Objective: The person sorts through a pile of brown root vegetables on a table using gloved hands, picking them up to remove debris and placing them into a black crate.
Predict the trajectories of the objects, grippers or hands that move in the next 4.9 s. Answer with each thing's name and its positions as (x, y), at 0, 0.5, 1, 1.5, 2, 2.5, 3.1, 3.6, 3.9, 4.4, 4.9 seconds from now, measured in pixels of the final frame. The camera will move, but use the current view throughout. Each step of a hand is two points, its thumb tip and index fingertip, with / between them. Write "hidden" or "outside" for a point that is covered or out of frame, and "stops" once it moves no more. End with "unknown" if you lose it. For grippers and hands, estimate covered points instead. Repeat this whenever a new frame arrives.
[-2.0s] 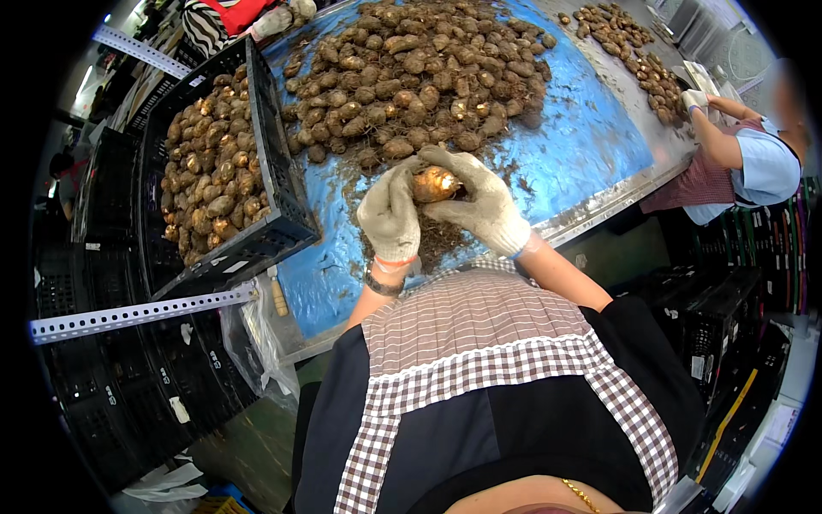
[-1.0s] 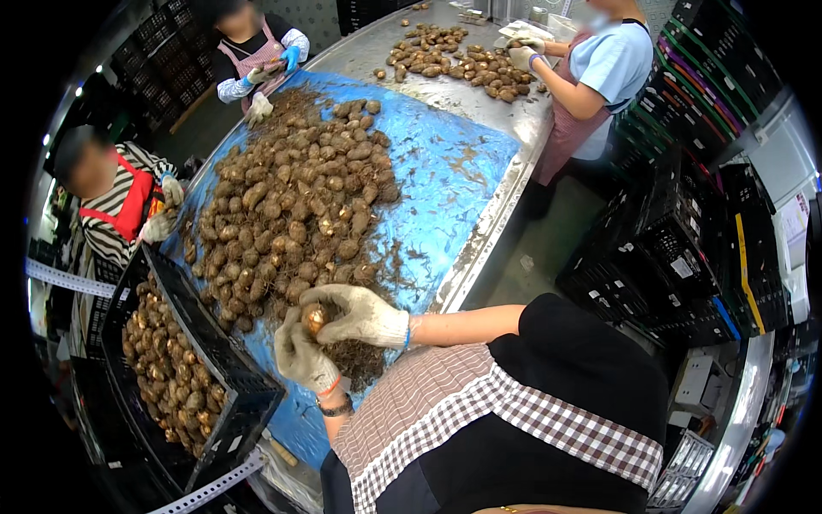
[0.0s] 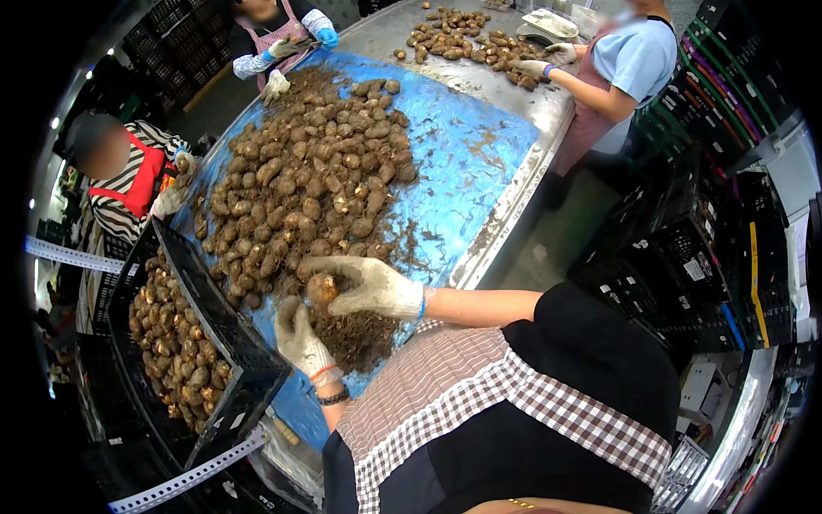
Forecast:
large brown taro root with a pale tip: (322, 288) (331, 300) (335, 297) (335, 299) (329, 299) (332, 294) (328, 266) (331, 277) (327, 282) (336, 291) (331, 287)
left hand: (295, 303)/(289, 294) (324, 298)/(315, 289) (348, 296)/(323, 280) (308, 293)/(309, 287) (339, 291)/(326, 280) (301, 297)/(305, 293) (329, 303)/(323, 302) (320, 288)/(310, 289) (344, 290)/(311, 279) (342, 287)/(328, 281) (326, 271)/(344, 271)
right hand: (332, 312)/(313, 260) (344, 320)/(318, 265) (349, 307)/(316, 255) (351, 315)/(322, 261) (353, 306)/(313, 259) (348, 309)/(324, 250) (345, 263)/(323, 241) (346, 267)/(327, 258) (346, 269)/(327, 261) (323, 267)/(309, 264) (318, 285)/(294, 268)

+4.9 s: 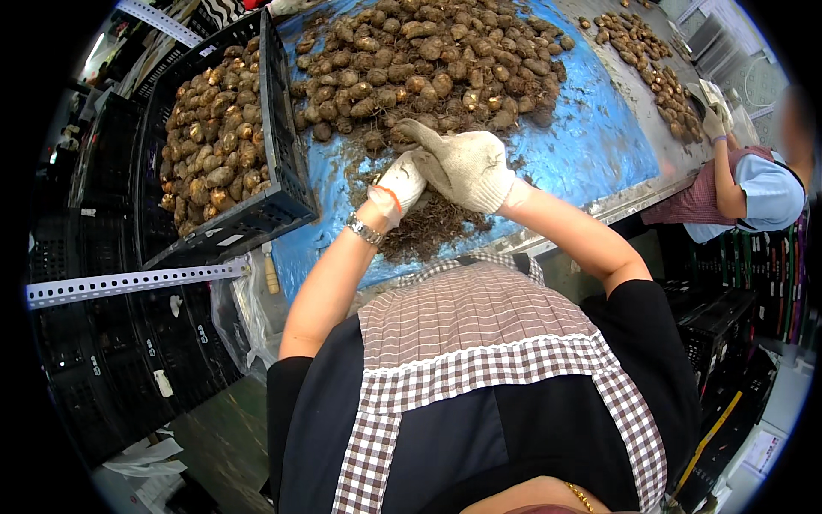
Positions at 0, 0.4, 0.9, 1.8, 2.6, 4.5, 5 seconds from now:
large brown taro root with a pale tip: (430, 164) (449, 152) (449, 162) (449, 148) (443, 154) (435, 157) (443, 161)
left hand: (432, 147)/(446, 159) (433, 150)/(427, 142) (460, 166)/(444, 141) (434, 140)/(446, 159) (440, 141)/(434, 144) (460, 177)/(448, 166) (462, 189)/(453, 192)
right hand: (425, 153)/(413, 122) (460, 121)/(451, 98) (461, 127)/(437, 117) (461, 111)/(440, 90) (445, 139)/(444, 108) (414, 121)/(421, 111) (445, 131)/(432, 114)

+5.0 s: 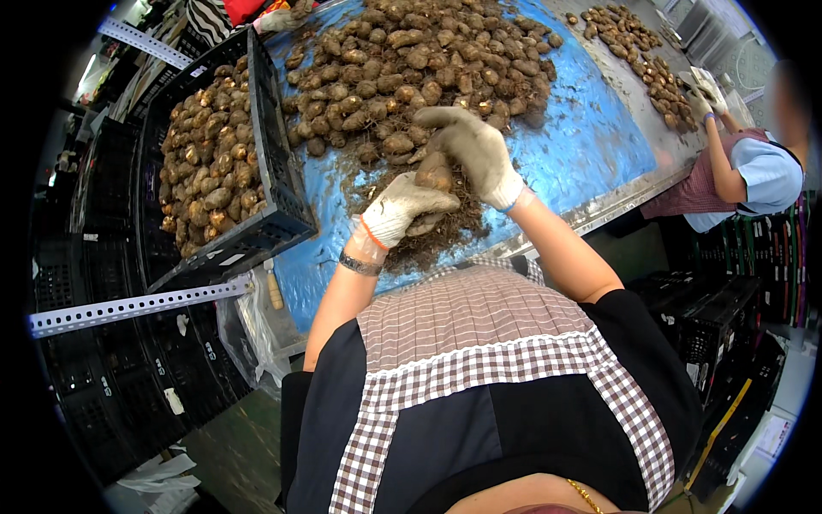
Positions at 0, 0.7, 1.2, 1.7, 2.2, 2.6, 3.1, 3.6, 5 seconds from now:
large brown taro root with a pale tip: (434, 172) (445, 183) (441, 179) (437, 191) (446, 177) (510, 177) hidden hidden hidden
left hand: (455, 199)/(446, 202) (454, 208)/(457, 209) (436, 185)/(452, 198) (422, 187)/(451, 202) (455, 194)/(453, 203) (453, 216)/(450, 220) (390, 200)/(403, 204) (366, 196)/(376, 207) (422, 176)/(412, 159)
right hand: (434, 142)/(420, 126) (440, 132)/(416, 130) (451, 119)/(425, 145) (423, 156)/(428, 160) (464, 130)/(434, 151) (540, 158)/(519, 161) (556, 141)/(542, 144) (474, 172)/(468, 169) (434, 162)/(424, 147)

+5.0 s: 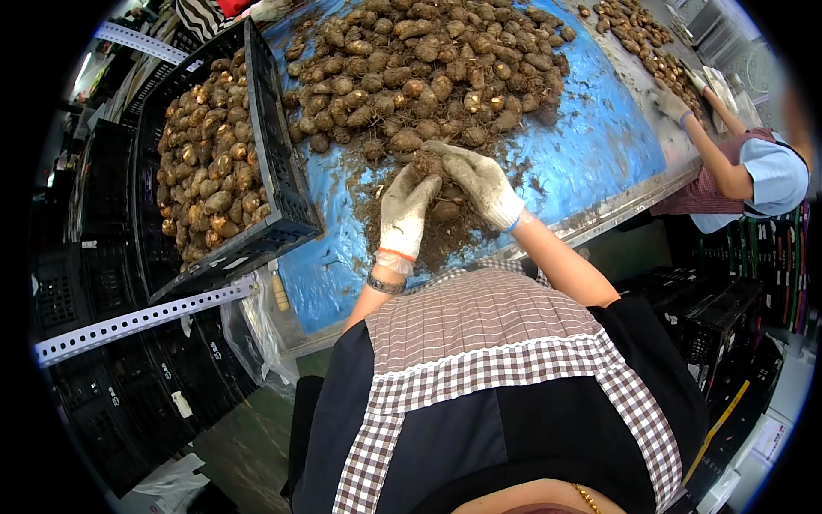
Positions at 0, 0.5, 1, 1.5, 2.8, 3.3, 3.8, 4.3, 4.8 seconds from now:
oval brown taro root with an orange end: (428, 167) (429, 163) (422, 167) (395, 151) (417, 160) (414, 154) (420, 164) (418, 171) (423, 171)
left hand: (432, 176)/(420, 157) (428, 185)/(409, 151) (434, 173)/(424, 150) (386, 161)/(395, 147) (424, 175)/(401, 138) (423, 172)/(396, 136) (427, 180)/(401, 140) (431, 183)/(402, 143) (440, 187)/(412, 144)
right hand: (445, 163)/(434, 146) (419, 178)/(418, 142) (436, 164)/(431, 147) (465, 172)/(452, 144) (417, 162)/(414, 142) (442, 142)/(439, 122) (458, 126)/(454, 122) stops

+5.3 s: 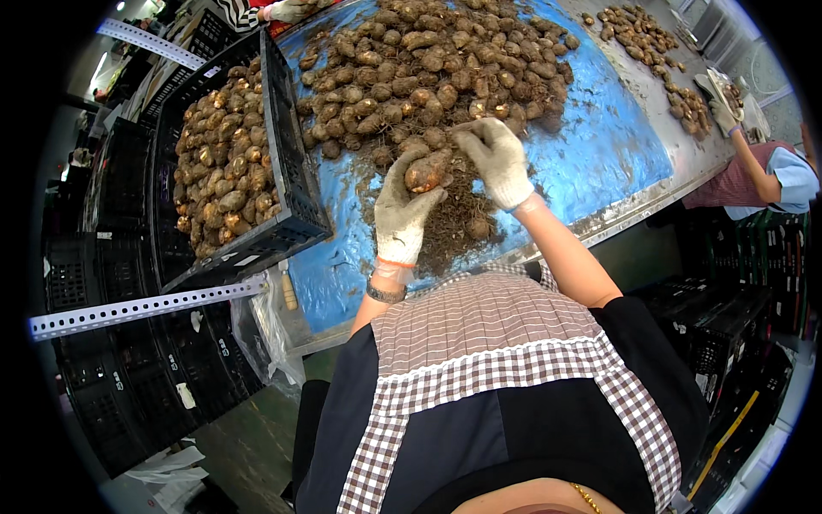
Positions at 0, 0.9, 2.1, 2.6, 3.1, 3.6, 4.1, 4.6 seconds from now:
oval brown taro root with an orange end: (428, 172) (441, 188) (444, 183) (443, 182) (434, 179) (436, 179) (432, 174) (219, 153)
left hand: (442, 189)/(420, 151) (462, 198)/(448, 171) (460, 195)/(445, 165) (464, 195)/(447, 161) (458, 194)/(440, 160) (456, 188)/(438, 154) (454, 185)/(429, 148) (240, 171)/(269, 127)
right hand: (456, 139)/(457, 136) (438, 166)/(444, 153) (430, 149)/(441, 148) (437, 149)/(442, 143) (444, 169)/(436, 157) (451, 175)/(449, 154) (477, 150)/(475, 137) (477, 193)/(473, 183)

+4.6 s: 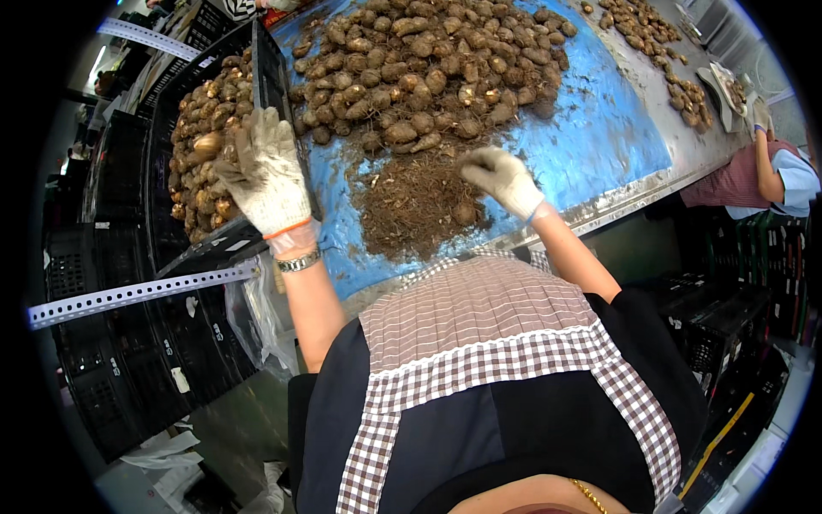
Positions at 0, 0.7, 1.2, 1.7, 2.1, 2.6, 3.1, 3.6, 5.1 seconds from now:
small round hairy taro root: (464, 213) (454, 171) (454, 147) (478, 143) (459, 148) (455, 152) (430, 188) (445, 188) (469, 174)
left hand: (230, 161)/(257, 117) (460, 183)/(446, 150) (459, 151)/(445, 133) (441, 136)/(458, 134) (438, 139)/(440, 134) (422, 137)/(446, 130) (411, 169)/(437, 168) (415, 180)/(433, 171) (450, 186)/(435, 167)
right hand: (464, 179)/(461, 170) (464, 165)/(458, 166) (472, 152)/(479, 155) (468, 153)/(489, 143) (460, 142)/(477, 147) (474, 111)/(464, 141) (521, 106)/(505, 109) (462, 203)/(446, 163) (507, 173)/(480, 158)

